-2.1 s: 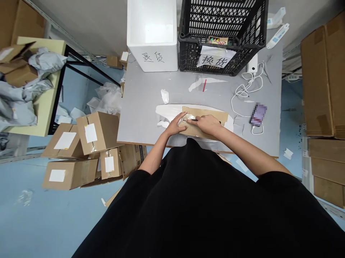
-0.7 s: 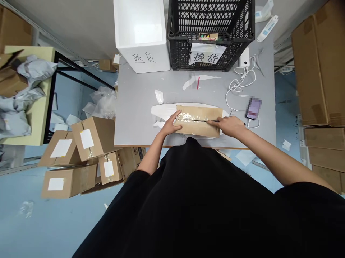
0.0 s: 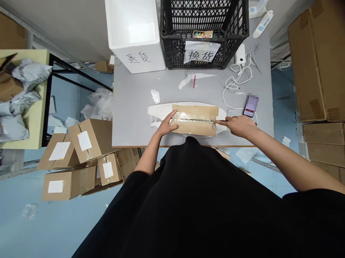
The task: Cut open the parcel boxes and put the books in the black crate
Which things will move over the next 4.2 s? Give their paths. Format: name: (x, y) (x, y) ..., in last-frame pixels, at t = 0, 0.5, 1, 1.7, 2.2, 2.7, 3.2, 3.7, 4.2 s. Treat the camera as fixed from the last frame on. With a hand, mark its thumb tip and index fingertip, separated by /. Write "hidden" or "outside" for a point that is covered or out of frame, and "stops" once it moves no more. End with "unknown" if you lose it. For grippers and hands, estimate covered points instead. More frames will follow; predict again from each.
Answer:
red and black utility knife: (224, 121) (228, 123) (234, 130) (228, 129) stops
left hand: (178, 126)/(177, 110) (178, 126)/(177, 110) (187, 121)/(184, 107) (207, 137)/(206, 115) (205, 135)/(203, 114) (205, 136)/(203, 115) (206, 127)/(205, 114) (209, 120)/(208, 107) (209, 120)/(208, 108)
right hand: (228, 128)/(215, 121) (233, 130)/(219, 122) (230, 129)/(227, 117) (225, 127)/(221, 116) stops

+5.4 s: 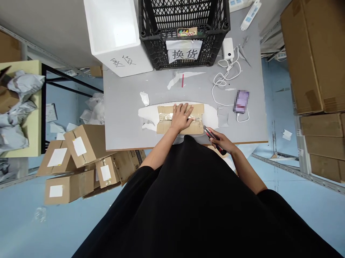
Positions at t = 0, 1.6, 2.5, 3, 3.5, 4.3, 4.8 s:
small taped cardboard parcel box: (181, 119) (181, 117) (176, 112) (175, 113) (177, 113) (175, 117) (174, 116)
red and black utility knife: (215, 140) hidden (192, 130) (192, 130) (192, 130) (192, 130) (201, 127)
left hand: (195, 119)/(193, 107) (166, 110)/(169, 111) (163, 120)/(162, 113) (153, 99)/(156, 99) (154, 100)/(156, 102) (151, 128)/(154, 127) (183, 117)/(180, 106)

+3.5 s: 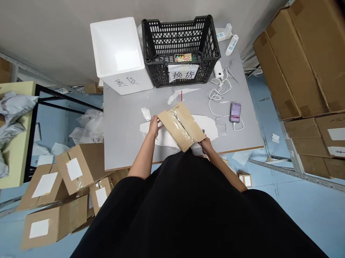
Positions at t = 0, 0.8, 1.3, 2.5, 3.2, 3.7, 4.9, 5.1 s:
red and black utility knife: (204, 133) (204, 133) (204, 138) (214, 134) stops
left hand: (159, 116)/(161, 117) (157, 143)/(159, 141) (189, 130)/(185, 121) (191, 130)/(184, 119) (198, 141)/(191, 124) (197, 140)/(190, 124) (199, 142)/(190, 130) (199, 142)/(190, 130)

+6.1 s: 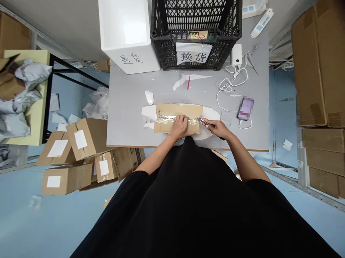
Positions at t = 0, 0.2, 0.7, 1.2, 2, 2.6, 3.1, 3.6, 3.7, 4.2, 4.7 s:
red and black utility knife: (211, 128) (213, 129) (213, 129) (212, 134) (206, 132) (209, 137) stops
left hand: (196, 134)/(189, 119) (196, 134)/(189, 120) (196, 134)/(188, 120) (195, 132)/(187, 117) (195, 132)/(187, 118) (196, 130)/(192, 119) (199, 123)/(193, 119) (191, 128)/(188, 119) (182, 129)/(179, 120) (171, 129)/(173, 122) (162, 126)/(166, 119)
right hand: (207, 127)/(203, 119) (208, 128)/(203, 120) (208, 129)/(204, 122) (209, 134)/(204, 126) (206, 132)/(208, 131) (192, 109)/(195, 104) (191, 110)/(195, 106) (192, 110)/(195, 104) (192, 110)/(195, 104) (173, 108)/(172, 100) (162, 108)/(165, 105)

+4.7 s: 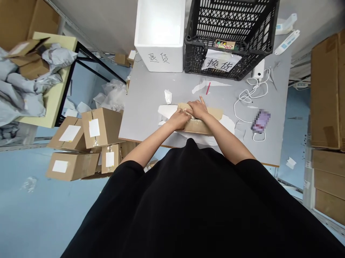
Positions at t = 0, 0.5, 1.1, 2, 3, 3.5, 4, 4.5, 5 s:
small taped cardboard parcel box: (199, 119) (198, 124) (198, 124) (197, 126) (196, 128) (194, 129) (195, 130) (195, 125) (192, 128)
left hand: (182, 127)/(187, 121) (184, 137)/(187, 137) (180, 146)/(189, 141) (180, 118)/(184, 105) (177, 117)/(183, 106) (215, 122)/(219, 116) (216, 123)/(217, 124) (215, 109)/(215, 107) (204, 105)/(197, 110)
right hand: (185, 110)/(186, 107) (184, 109)/(186, 105) (187, 120)/(189, 106) unknown

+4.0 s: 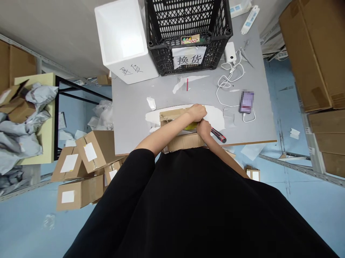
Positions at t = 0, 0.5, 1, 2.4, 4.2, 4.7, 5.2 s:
small taped cardboard parcel box: (183, 128) (181, 123) (179, 127) (175, 126) (183, 112) (178, 117) (177, 115)
left hand: (199, 116)/(201, 116) (194, 103)/(194, 100) (184, 101)/(180, 108) (159, 124)/(150, 118) unknown
right hand: (200, 121)/(199, 123) (198, 121)/(199, 123) (197, 120)/(199, 122) (196, 121)/(194, 125) (182, 127)/(188, 113) (168, 131)/(160, 127) (211, 124)/(212, 119)

